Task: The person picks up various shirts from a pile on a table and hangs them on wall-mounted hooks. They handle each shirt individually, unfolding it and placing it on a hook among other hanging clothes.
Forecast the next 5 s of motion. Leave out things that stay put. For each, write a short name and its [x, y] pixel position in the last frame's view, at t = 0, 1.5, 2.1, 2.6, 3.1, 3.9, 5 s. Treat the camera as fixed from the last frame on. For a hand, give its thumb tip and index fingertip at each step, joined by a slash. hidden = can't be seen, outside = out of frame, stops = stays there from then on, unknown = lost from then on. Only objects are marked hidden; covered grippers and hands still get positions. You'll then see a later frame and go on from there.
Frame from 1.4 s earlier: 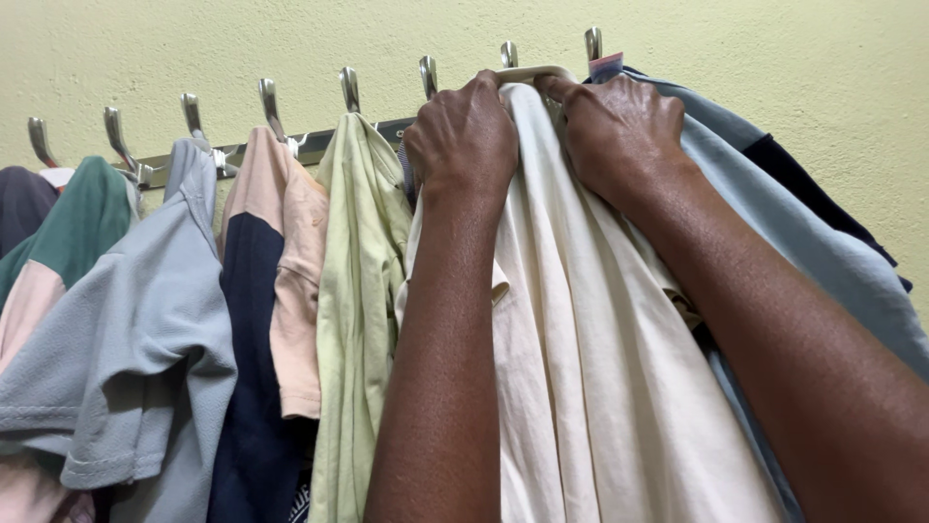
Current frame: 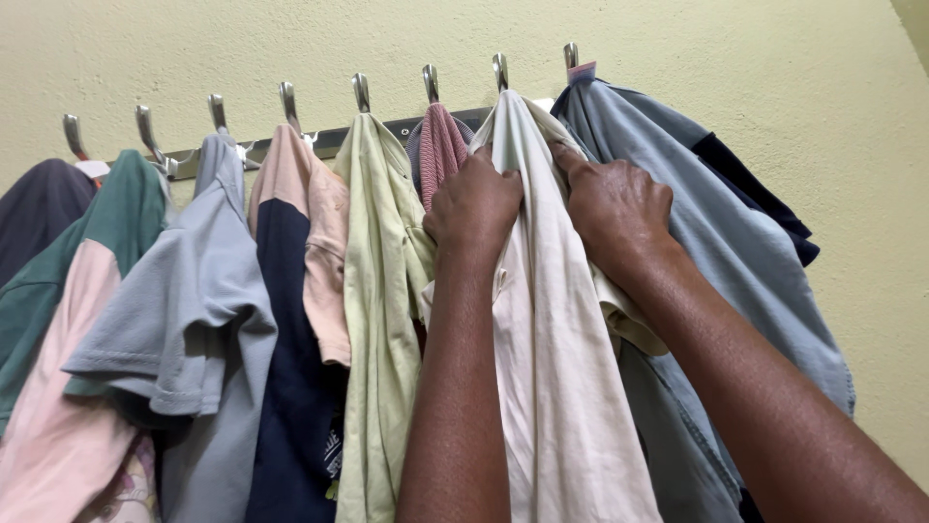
cream T-shirt with palm print: [559, 334] [543, 417] [524, 398] [504, 428] [480, 421] hidden hidden
left hand: [514, 177]/[490, 163] [479, 311]/[465, 258] [394, 325]/[409, 270] [474, 192]/[460, 184] [373, 193]/[380, 185] [218, 141]/[245, 174] unknown
right hand: [575, 188]/[558, 150] [628, 254]/[601, 207] [677, 219]/[648, 168] [616, 190]/[630, 149] [658, 251]/[614, 193] outside unknown

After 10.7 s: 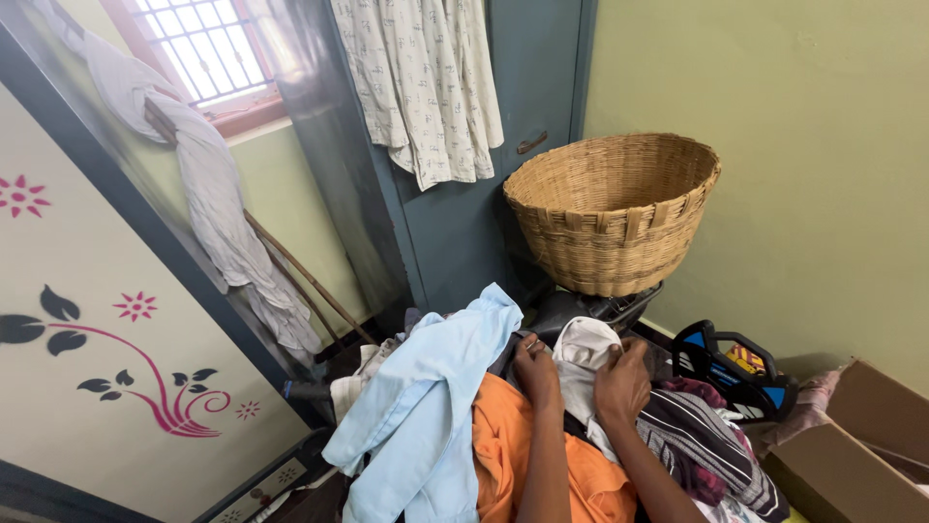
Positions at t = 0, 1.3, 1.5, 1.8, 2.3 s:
off-white garment: [584, 366] [605, 403] [613, 419] [615, 395] [698, 337]
left hand: [542, 348]/[537, 334] [584, 349]/[582, 347] [628, 402]/[617, 392] [592, 361]/[591, 370] [599, 347]/[603, 356]
right hand: [614, 347]/[625, 349] [632, 381]/[639, 375] [626, 378]/[625, 371] [633, 367]/[629, 369] [749, 270]/[729, 275]

